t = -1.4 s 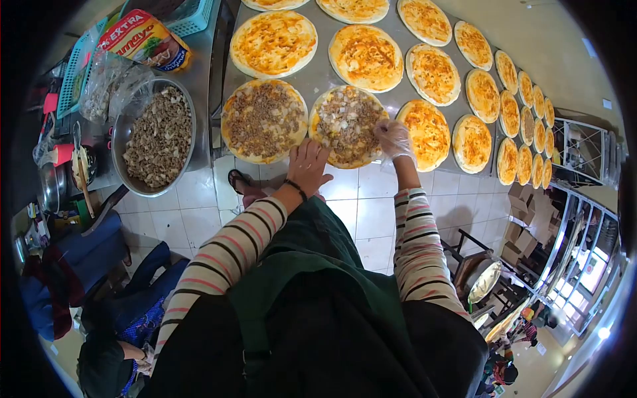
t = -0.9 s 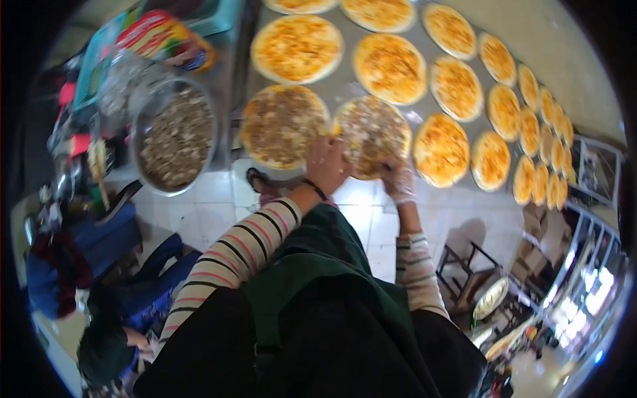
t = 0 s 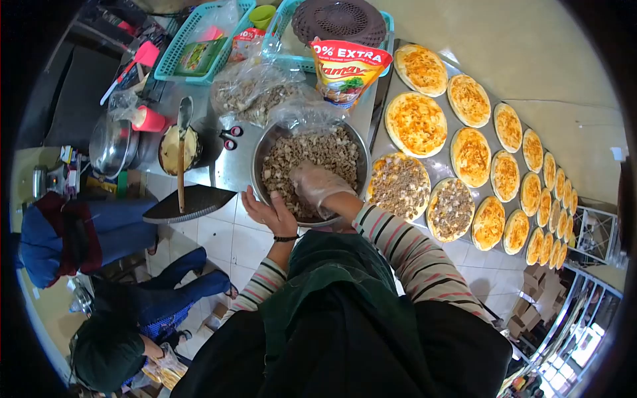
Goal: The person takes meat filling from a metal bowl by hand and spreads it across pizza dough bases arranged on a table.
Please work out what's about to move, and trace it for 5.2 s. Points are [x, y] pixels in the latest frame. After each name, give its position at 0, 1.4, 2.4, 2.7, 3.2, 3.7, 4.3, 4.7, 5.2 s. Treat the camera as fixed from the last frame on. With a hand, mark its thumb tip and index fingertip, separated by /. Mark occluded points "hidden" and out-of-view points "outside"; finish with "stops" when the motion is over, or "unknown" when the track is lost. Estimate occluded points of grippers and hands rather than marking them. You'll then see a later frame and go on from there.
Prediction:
handful of chopped meat filling: [303, 181] [423, 116] [411, 124] [418, 122] stops
left hand: [273, 194]/[251, 188] [285, 293]/[280, 291] [299, 273]/[294, 270] [299, 272]/[295, 269] [300, 271]/[296, 267] [300, 274]/[296, 270] stops
right hand: [301, 183]/[299, 182] [433, 115]/[432, 118] [411, 120]/[410, 115] [434, 133]/[430, 133] [431, 107]/[431, 108] [406, 107]/[408, 108] [411, 132]/[412, 132] [404, 119]/[401, 118] [402, 104]/[403, 104]

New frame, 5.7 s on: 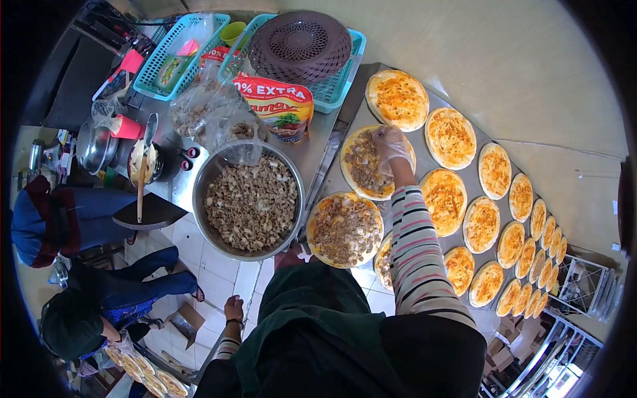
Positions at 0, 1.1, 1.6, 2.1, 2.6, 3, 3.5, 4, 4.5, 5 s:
left hand: [240, 302]/[238, 298] [243, 295]/[241, 291] [245, 296]/[243, 291] [245, 295]/[242, 290] [244, 262]/[246, 256] [242, 266]/[243, 265] [251, 269]/[252, 264] [256, 271]/[255, 266] stops
right hand: [376, 134]/[378, 135] [382, 185]/[381, 182] [401, 151]/[404, 154] [385, 130]/[388, 132] [244, 235]/[245, 232] [318, 188]/[308, 183] [393, 129]/[394, 132] [408, 154]/[409, 154] [396, 136]/[396, 136] [401, 173]/[403, 172]

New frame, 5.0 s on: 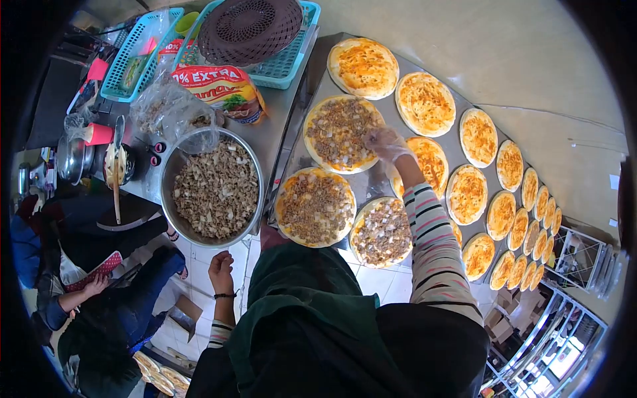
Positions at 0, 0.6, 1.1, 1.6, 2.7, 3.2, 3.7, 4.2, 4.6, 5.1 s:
handful of chopped meat filling: hidden hidden hidden hidden [200, 213] [216, 198] [369, 68] [365, 63] stops
left hand: [228, 259]/[227, 254] [226, 258]/[226, 253] [226, 257]/[226, 253] [223, 258]/[223, 254] [171, 222]/[173, 215] [163, 228]/[163, 223] [201, 272]/[199, 277] [216, 268]/[210, 268] [221, 267]/[214, 266] [226, 267]/[218, 265]
right hand: [369, 143]/[371, 142] [380, 125]/[379, 124] [366, 112]/[370, 116] [359, 93]/[359, 94] [199, 227]/[198, 211] [206, 192]/[212, 194] [372, 56]/[365, 58] [377, 58]/[379, 61] [367, 68]/[368, 67] [380, 51]/[380, 52]

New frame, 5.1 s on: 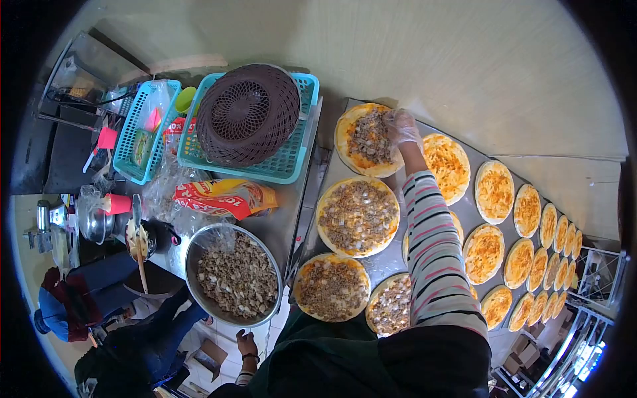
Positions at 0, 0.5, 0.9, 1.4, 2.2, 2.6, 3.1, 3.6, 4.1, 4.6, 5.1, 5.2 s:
left hand: [250, 333]/[243, 331] [253, 332]/[246, 329] [255, 332]/[248, 329] [255, 334]/[248, 331] [254, 332]/[249, 330] [235, 326]/[236, 324] [201, 307]/[209, 294] [204, 305]/[208, 301] [205, 307]/[207, 304] [206, 305]/[201, 305] [208, 305]/[203, 303] [205, 307]/[206, 302]
right hand: [388, 120]/[389, 119] [370, 153]/[368, 153] [364, 149]/[362, 147] [360, 124]/[362, 121] [351, 132]/[352, 128] [351, 149]/[351, 150] [239, 304]/[240, 298] [269, 273]/[264, 272] [369, 118]/[368, 115] [373, 109]/[376, 112] [363, 109]/[365, 110] [363, 107]/[365, 107]

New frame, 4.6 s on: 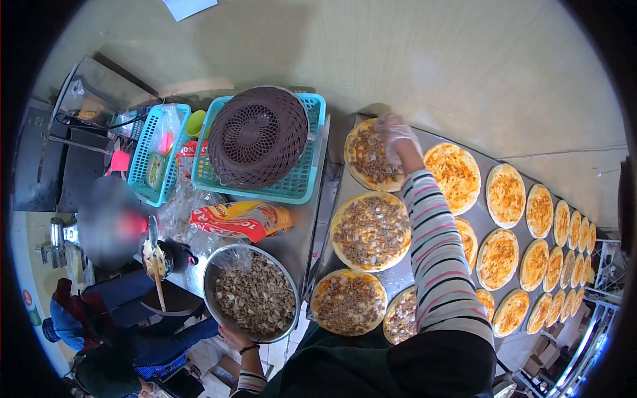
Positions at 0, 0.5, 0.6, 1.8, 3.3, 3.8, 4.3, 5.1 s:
right hand: [379, 124]/[382, 126] [370, 124]/[372, 124] [370, 122]/[372, 122] [399, 133]/[402, 133] [396, 122]/[393, 119] [406, 154]/[406, 153] [394, 182]/[391, 178] [413, 129]/[420, 132]

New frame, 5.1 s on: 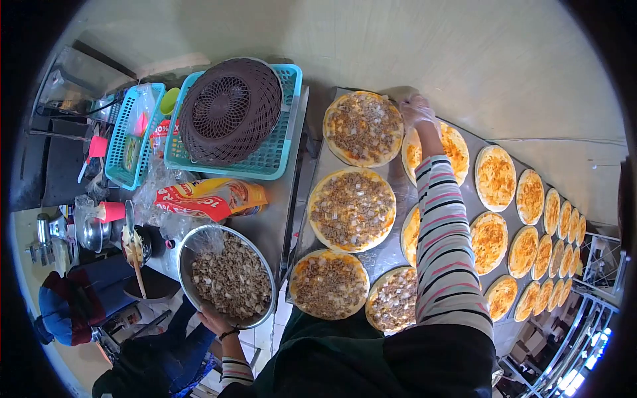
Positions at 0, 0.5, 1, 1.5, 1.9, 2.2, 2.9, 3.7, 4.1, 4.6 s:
handful of chopped meat filling: hidden hidden hidden hidden hidden [225, 306] [306, 292] [440, 149] [437, 154] [439, 156]
left hand: [201, 308]/[201, 302] [201, 307]/[199, 306] [200, 309]/[199, 308] [215, 305]/[206, 303] [199, 311]/[201, 302] [203, 311]/[204, 303] [212, 326]/[211, 320] [288, 340]/[280, 340] [292, 339]/[283, 338] [294, 337]/[287, 336]
right hand: [398, 103]/[406, 106] [392, 134]/[390, 133] [354, 129]/[353, 125] [334, 121]/[333, 120] [200, 297]/[195, 281] [225, 313]/[228, 304] [296, 273]/[292, 281] [451, 149]/[450, 150] [445, 164]/[442, 164] [433, 159]/[432, 156]

